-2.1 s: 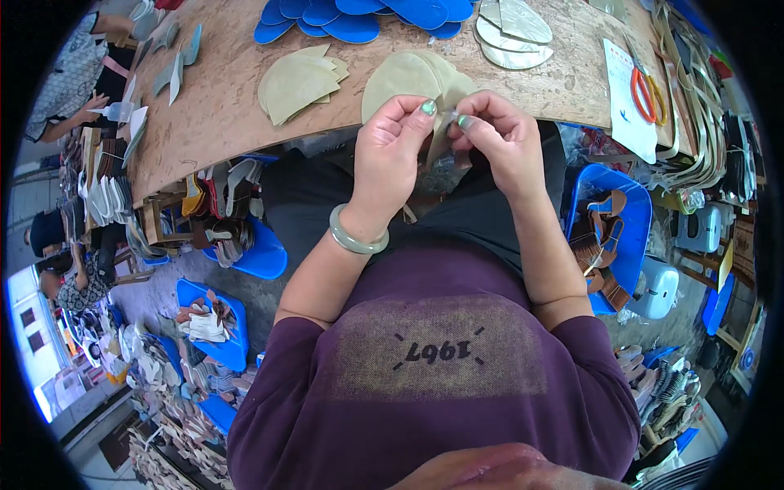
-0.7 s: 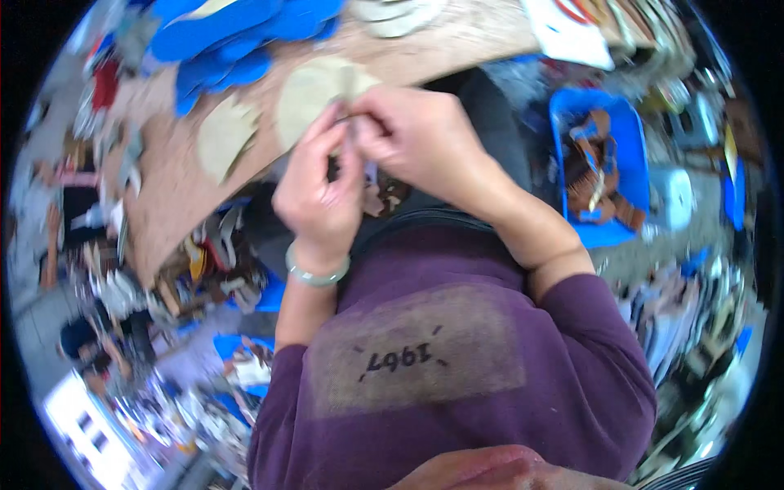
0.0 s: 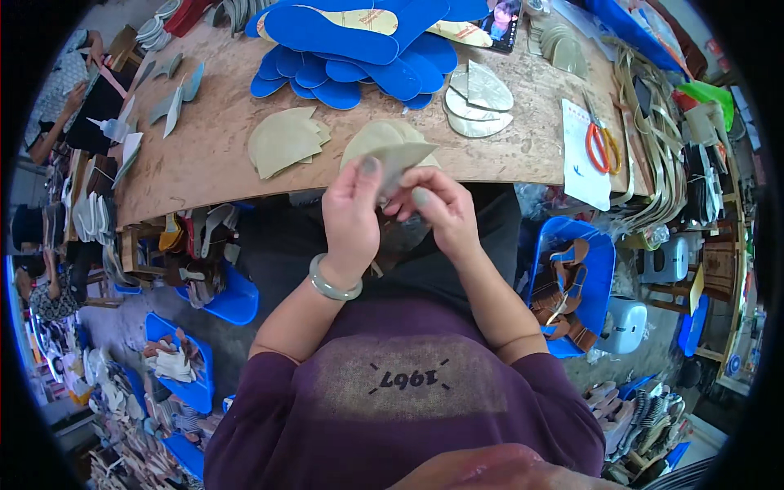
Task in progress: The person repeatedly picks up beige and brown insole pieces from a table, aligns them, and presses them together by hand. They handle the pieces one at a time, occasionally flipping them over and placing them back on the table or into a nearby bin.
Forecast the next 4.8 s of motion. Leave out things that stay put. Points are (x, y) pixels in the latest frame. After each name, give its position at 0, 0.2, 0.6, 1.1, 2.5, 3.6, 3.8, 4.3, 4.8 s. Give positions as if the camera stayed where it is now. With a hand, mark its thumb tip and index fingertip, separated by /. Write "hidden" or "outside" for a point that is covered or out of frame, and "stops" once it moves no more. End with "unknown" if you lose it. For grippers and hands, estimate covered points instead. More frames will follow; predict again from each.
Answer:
beige half-round insole piece: (397, 164) (422, 195) (347, 170) (364, 151) (398, 164) (395, 177) (416, 191) (424, 222) (405, 198)
clear plastic film: hidden hidden hidden hidden (403, 160) (431, 195) (435, 222) hidden hidden
left hand: (371, 162)/(395, 159) (414, 193)/(427, 178) (307, 138)/(326, 131) (351, 124)/(358, 121) (382, 177)/(394, 144) (367, 171)/(389, 165) (383, 189)/(393, 176) (399, 194)/(421, 202) (387, 191)/(393, 169)
right hand: (411, 193)/(401, 181) (414, 203)/(408, 213) (409, 214)/(419, 228) (524, 265)/(528, 270) (433, 188)/(428, 168) (455, 189)/(433, 192) (452, 202)/(448, 215) (479, 223)/(485, 172) (429, 184)/(431, 166)

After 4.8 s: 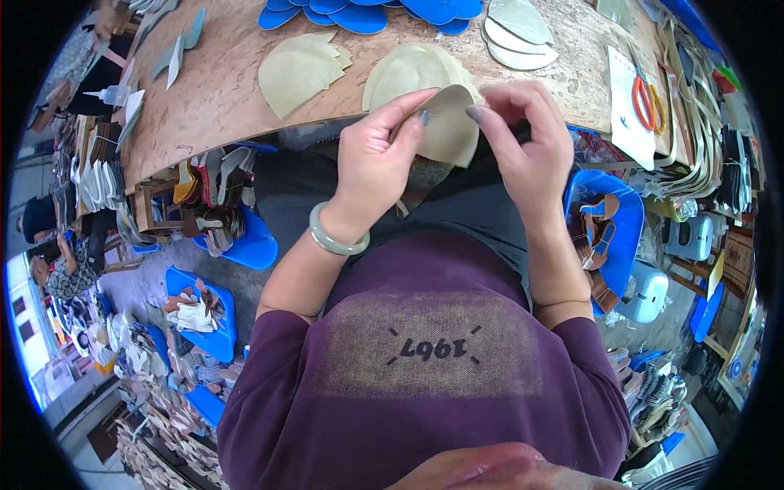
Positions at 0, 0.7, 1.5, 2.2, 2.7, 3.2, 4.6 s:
beige half-round insole piece: (446, 126) (291, 87) hidden hidden hidden hidden hidden
beige and brown insole piece: hidden (441, 106) (297, 136) (357, 98) (384, 110) (389, 100) (395, 63)
left hand: (424, 118)/(431, 95) (405, 144)/(417, 101) (281, 155)/(280, 125) (358, 145)/(337, 80) (382, 143)/(373, 79) (384, 129)/(381, 71) (358, 47)/(371, 41)
right hand: (474, 112)/(477, 93) (440, 116)/(429, 113) (313, 35)/(313, 11) (371, 124)/(365, 116) (397, 122)/(390, 115) (399, 104)/(391, 98) (578, 160)/(577, 173)

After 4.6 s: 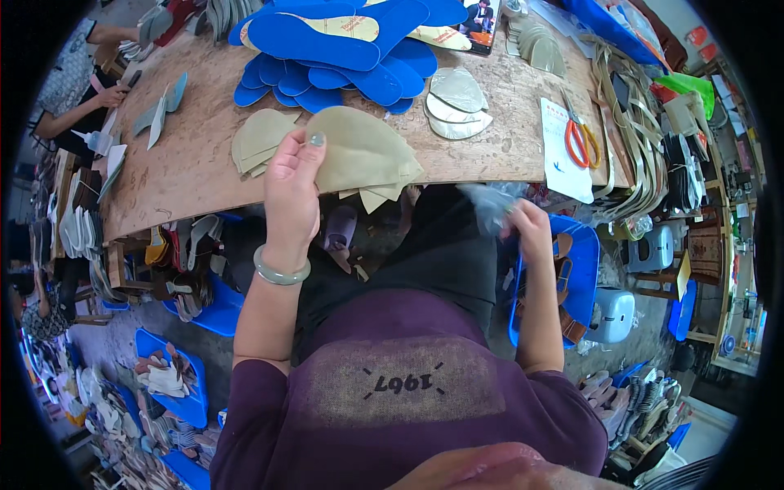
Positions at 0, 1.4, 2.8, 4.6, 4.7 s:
beige and brown insole piece: (348, 149) (374, 217) (196, 228) (377, 135) (377, 135)
beige and brown insole piece: hidden hidden (304, 91) (268, 130) (268, 130)
left hand: (317, 137)/(328, 129) (363, 210)/(370, 207) (186, 238)/(186, 224) (383, 200)/(397, 153) (383, 199)/(394, 151)
right hand: (514, 211)/(515, 222) (386, 222)/(380, 214) (303, 103)/(301, 97) (402, 195)/(400, 182) (403, 192)/(400, 180)

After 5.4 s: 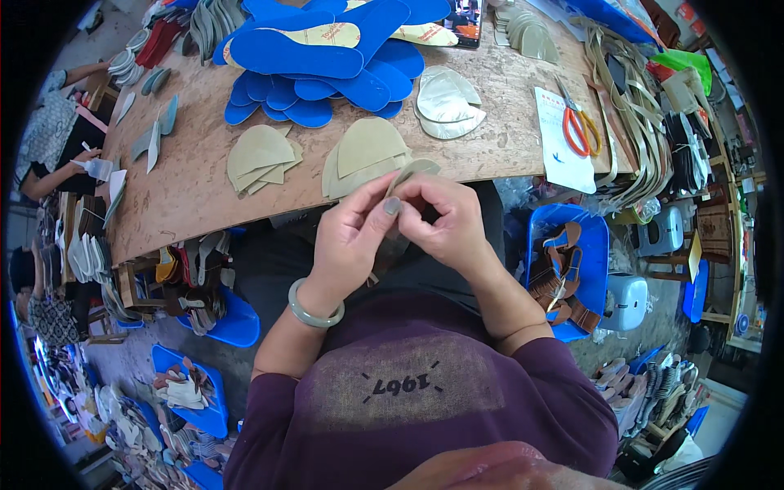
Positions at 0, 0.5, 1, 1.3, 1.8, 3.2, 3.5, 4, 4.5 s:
beige and brown insole piece: (412, 176) (384, 198) (439, 192) (323, 166) (415, 224) (383, 195) (370, 198) (364, 195) (372, 174)
left hand: (386, 205)/(392, 182) (346, 192)/(341, 176) (420, 216)/(428, 197) (285, 166)/(284, 147) (403, 208)/(398, 190) (366, 184)/(371, 178) (358, 183)/(366, 178) (351, 175)/(361, 171) (368, 189)/(361, 170)
right hand: (401, 204)/(398, 199) (413, 203)/(417, 213) (413, 226)/(411, 219) (473, 228)/(469, 248) (431, 224)/(428, 214) (386, 180)/(380, 178) (381, 180)/(372, 177) (380, 204)/(371, 179) (385, 186)/(380, 171)

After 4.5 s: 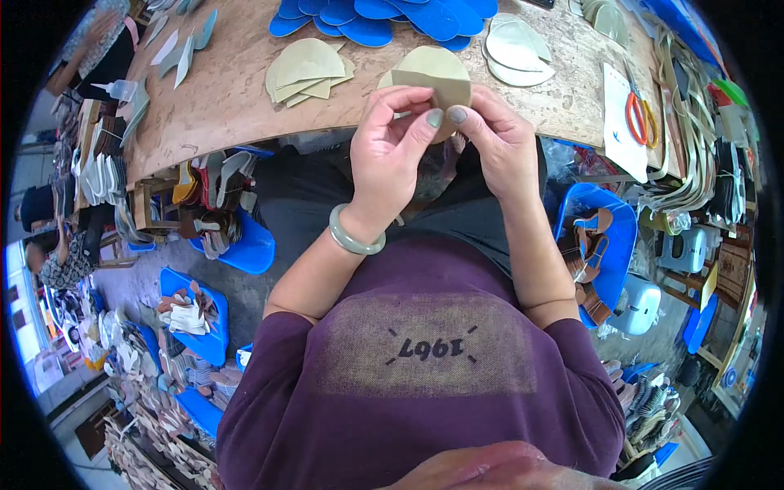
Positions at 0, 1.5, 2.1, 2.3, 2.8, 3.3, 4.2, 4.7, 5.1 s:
beige and brown insole piece: (439, 98) (456, 104) (443, 91) (444, 102) (437, 139) (469, 114) (446, 116) (451, 126) (453, 142)
left hand: (433, 112)/(426, 92) (445, 134)/(456, 103) (427, 84)/(435, 85) (406, 75)/(412, 78) (433, 87)/(437, 77) (438, 132)/(424, 115) (433, 124)/(431, 123) (438, 131)/(435, 127) (436, 150)/(438, 138)
right hand: (451, 113)/(446, 98) (475, 111)/(464, 112) (475, 110)/(458, 119) (472, 132)/(467, 155) (550, 180)/(561, 168) (497, 130)/(496, 118) (448, 139)/(445, 129) (451, 142)/(446, 135) (458, 151)/(453, 144)

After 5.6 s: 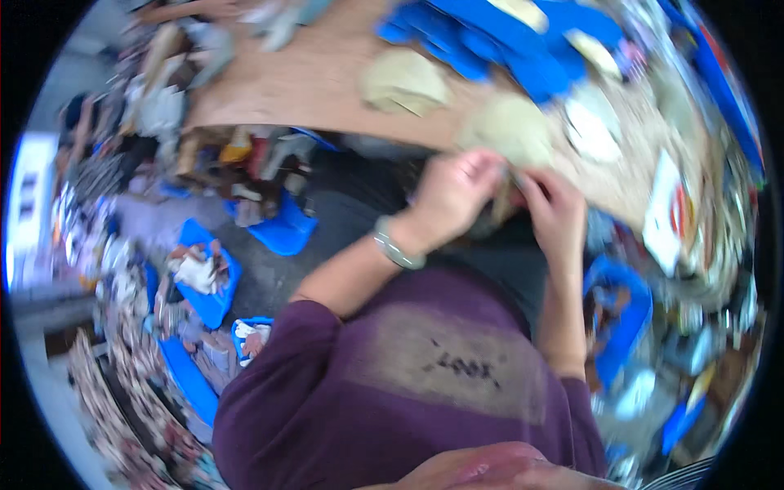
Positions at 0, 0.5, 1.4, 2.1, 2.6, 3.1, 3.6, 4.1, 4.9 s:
beige and brown insole piece: (506, 186) (508, 140) (492, 155) (464, 135) (356, 120) (314, 111) (528, 122) (541, 123) (541, 123)
beige and brown insole piece: hidden hidden hidden (472, 134) (497, 94) (399, 76) (406, 75) stops
beige film-covered insole piece: (593, 122) (593, 122) (593, 122) (593, 122) (593, 122) (593, 122) (593, 111) (569, 129) (548, 154)
left hand: (497, 168)/(502, 165) (504, 158)/(506, 156) (492, 150)/(495, 149) (455, 159)/(450, 137) (334, 129)/(337, 117) (297, 128)/(296, 108) (516, 163)/(519, 129) (556, 165)/(560, 122) (539, 171)/(549, 130)
right hand: (522, 179)/(520, 172) (520, 165)/(519, 148) (511, 163)/(507, 146) (477, 158)/(480, 149) (523, 93)/(520, 84) (429, 103)/(423, 87) (586, 135)/(589, 131) (574, 138)/(564, 134) (557, 154)/(550, 150)

